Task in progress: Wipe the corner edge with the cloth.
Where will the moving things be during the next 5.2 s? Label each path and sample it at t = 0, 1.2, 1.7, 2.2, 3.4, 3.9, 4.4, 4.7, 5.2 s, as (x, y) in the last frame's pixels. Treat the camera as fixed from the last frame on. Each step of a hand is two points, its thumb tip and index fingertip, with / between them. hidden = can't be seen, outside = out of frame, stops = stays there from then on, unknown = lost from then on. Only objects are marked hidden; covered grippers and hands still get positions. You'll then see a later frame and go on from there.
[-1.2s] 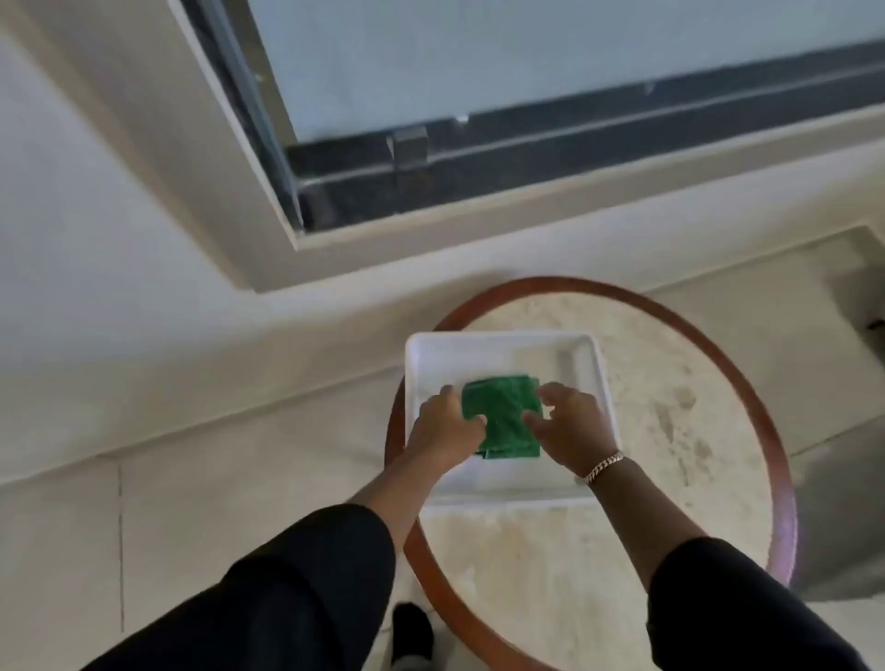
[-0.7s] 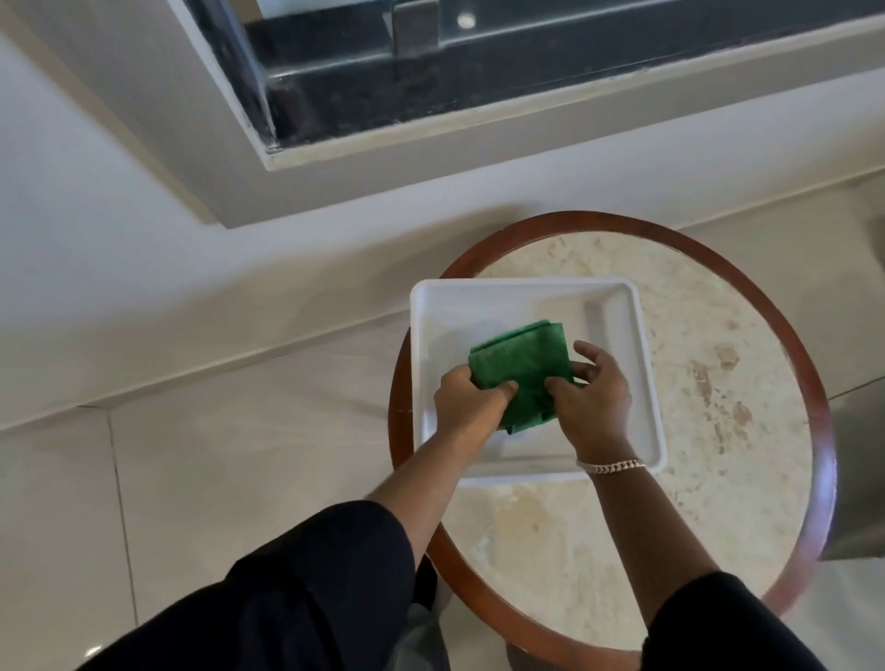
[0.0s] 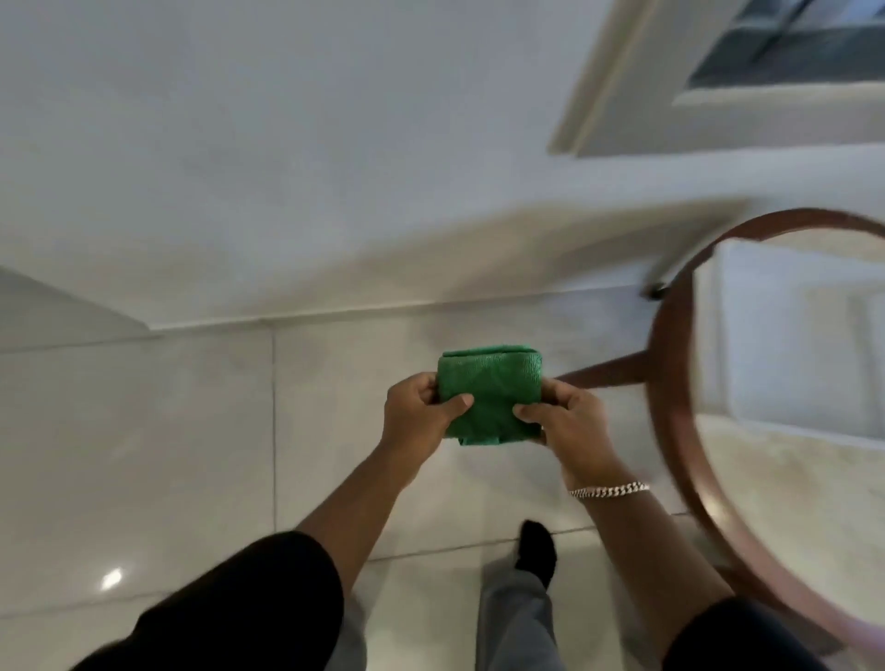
folded green cloth: (489, 394) (389, 347) (446, 328) (447, 330) (420, 323) (427, 329) (407, 330) (386, 328) (416, 320)
left hand: (468, 403)/(459, 387) (360, 364)/(346, 336) (358, 356)/(338, 329) (358, 356)/(338, 328) (359, 355)/(340, 327) (342, 360)/(327, 329) stops
right hand: (519, 416)/(513, 385) (380, 356)/(393, 339) (438, 331)/(447, 316) (426, 327)/(439, 318) (412, 328)/(416, 317) (414, 332)/(421, 320) (394, 334)/(401, 323) (373, 335)/(380, 321) (410, 327)/(420, 320)

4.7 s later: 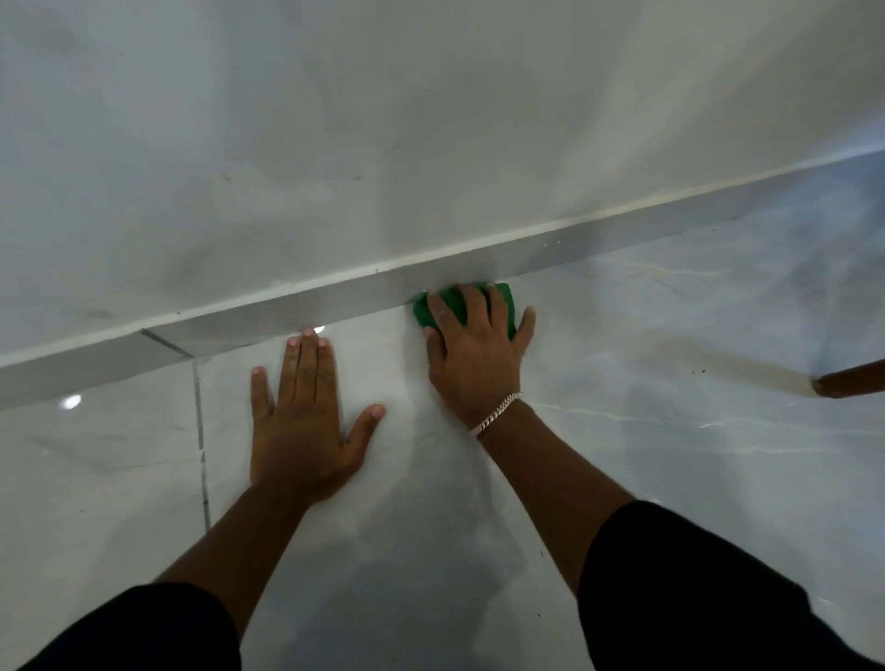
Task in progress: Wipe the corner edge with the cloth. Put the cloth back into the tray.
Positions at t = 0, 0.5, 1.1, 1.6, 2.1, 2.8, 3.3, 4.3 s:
folded green cloth: (463, 311) (524, 285) (533, 281) (507, 289) (539, 279) (521, 266) (423, 299) (249, 381)
left hand: (376, 404)/(320, 340) (375, 405)/(319, 341) (374, 407)/(321, 344) (374, 406)/(322, 345) (373, 408)/(322, 345) (376, 406)/(321, 344) (373, 408)/(322, 349) (131, 370)/(252, 378)
right hand: (438, 333)/(447, 300) (516, 302)/(529, 286) (531, 296)/(531, 283) (500, 306)/(509, 284) (530, 295)/(539, 270) (522, 268)/(537, 274) (416, 295)/(440, 304) (247, 379)/(291, 371)

